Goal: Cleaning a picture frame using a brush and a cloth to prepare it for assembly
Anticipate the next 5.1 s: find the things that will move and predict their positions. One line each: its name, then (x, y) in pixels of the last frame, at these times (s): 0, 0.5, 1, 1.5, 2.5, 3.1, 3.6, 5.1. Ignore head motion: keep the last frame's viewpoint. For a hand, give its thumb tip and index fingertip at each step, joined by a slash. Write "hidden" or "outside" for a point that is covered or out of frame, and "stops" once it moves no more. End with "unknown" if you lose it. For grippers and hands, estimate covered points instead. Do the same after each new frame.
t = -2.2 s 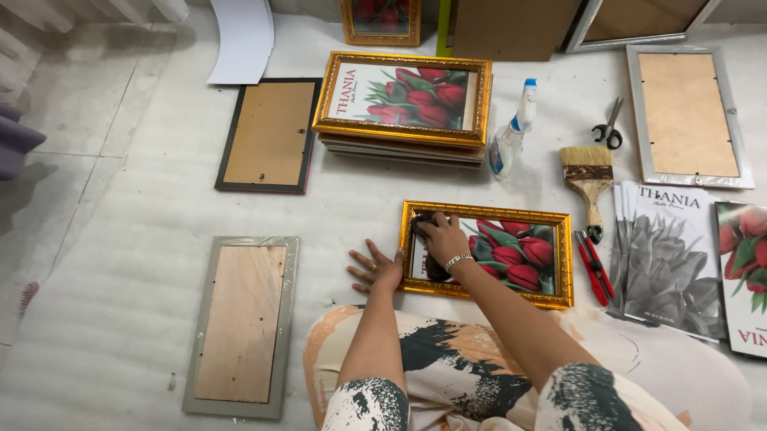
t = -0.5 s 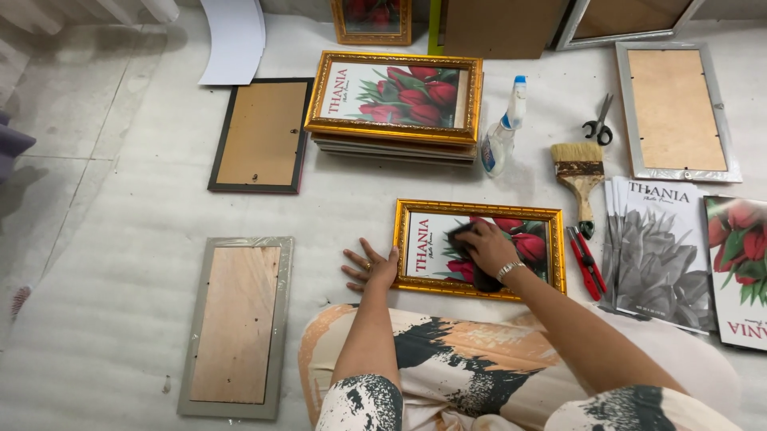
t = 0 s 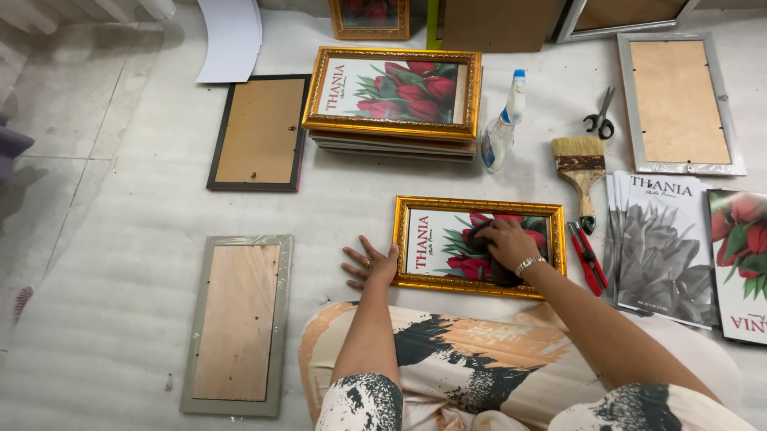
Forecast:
dark cleaning cloth: (494, 254) (532, 297) (521, 242) (541, 294) (542, 299) (549, 290) (529, 250) (482, 258)
right hand: (491, 245)/(481, 235) (516, 281)/(503, 271) (520, 232)/(510, 222) (532, 276)/(522, 264) (538, 276)/(532, 262) (541, 269)/(530, 254) (527, 239)/(520, 222) (480, 247)/(469, 236)

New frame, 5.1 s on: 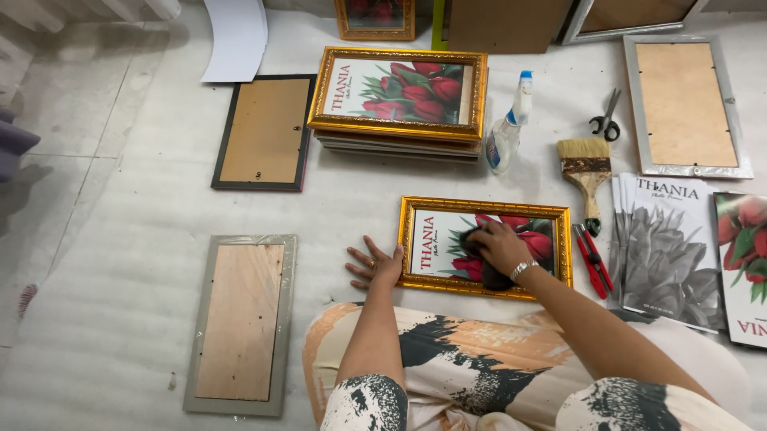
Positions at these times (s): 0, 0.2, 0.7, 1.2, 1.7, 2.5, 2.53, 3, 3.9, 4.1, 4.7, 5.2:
dark cleaning cloth: (485, 260) (475, 239) (466, 278) (452, 272) (441, 244) (433, 245) (431, 242) (425, 254) (424, 240) (430, 264) (429, 238) (447, 282)
right hand: (483, 249)/(473, 237) (477, 231)/(470, 215) (461, 265)/(448, 257) (447, 259)/(438, 250) (442, 234)/(435, 221) (431, 234)/(423, 225) (431, 229)/(424, 220) (421, 241)/(417, 229) (426, 226)/(424, 213) (426, 250)/(420, 241) (429, 226)/(425, 214) (441, 272)/(427, 265)

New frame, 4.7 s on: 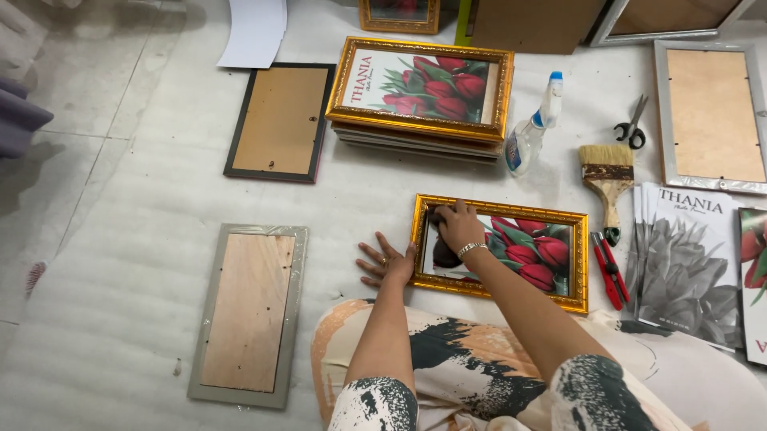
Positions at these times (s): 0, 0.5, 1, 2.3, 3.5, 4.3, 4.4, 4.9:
dark cleaning cloth: (441, 239) (458, 285) (467, 250) (518, 248) (562, 301) (551, 313) (551, 306) (552, 270)
right hand: (442, 227)/(439, 214) (453, 275)/(438, 267) (466, 240)/(455, 226) (523, 241)/(508, 226) (558, 282)/(546, 272) (551, 288)/(546, 274) (552, 276)/(547, 263) (552, 255)/(547, 239)

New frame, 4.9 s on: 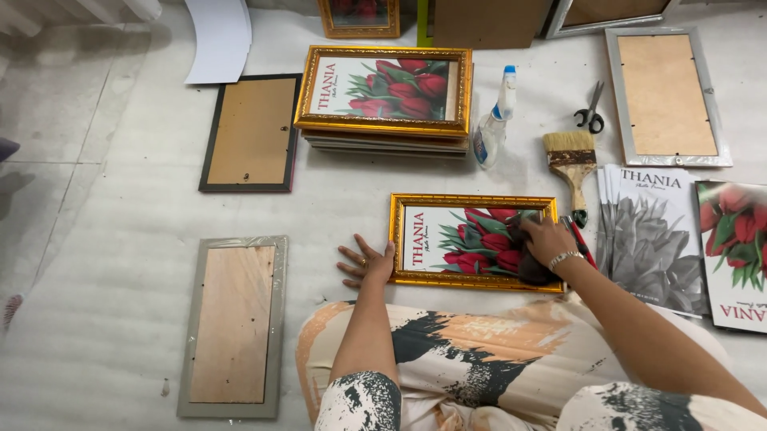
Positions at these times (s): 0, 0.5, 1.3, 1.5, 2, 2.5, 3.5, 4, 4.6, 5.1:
dark cleaning cloth: (530, 255) (530, 250) (523, 253) (507, 236) (500, 259) (476, 281) (450, 252) (438, 277) (430, 257) (426, 238)
right hand: (529, 241)/(523, 226) (530, 238)/(521, 222) (521, 241)/(507, 227) (510, 228)/(505, 209) (500, 248)/(485, 239) (472, 267)/(453, 259) (449, 241)/(435, 230) (433, 266)/(418, 260) (428, 242)/(415, 232) (423, 222)/(415, 217)

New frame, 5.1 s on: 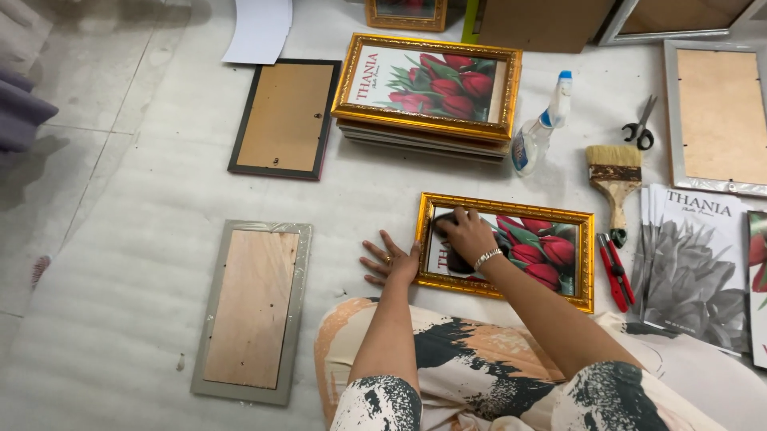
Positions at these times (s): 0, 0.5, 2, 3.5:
dark cleaning cloth: (451, 244) (444, 268) (444, 249) (519, 289)
right hand: (449, 228)/(441, 221) (442, 254)/(434, 243) (446, 237)/(437, 225) (515, 272)/(494, 261)

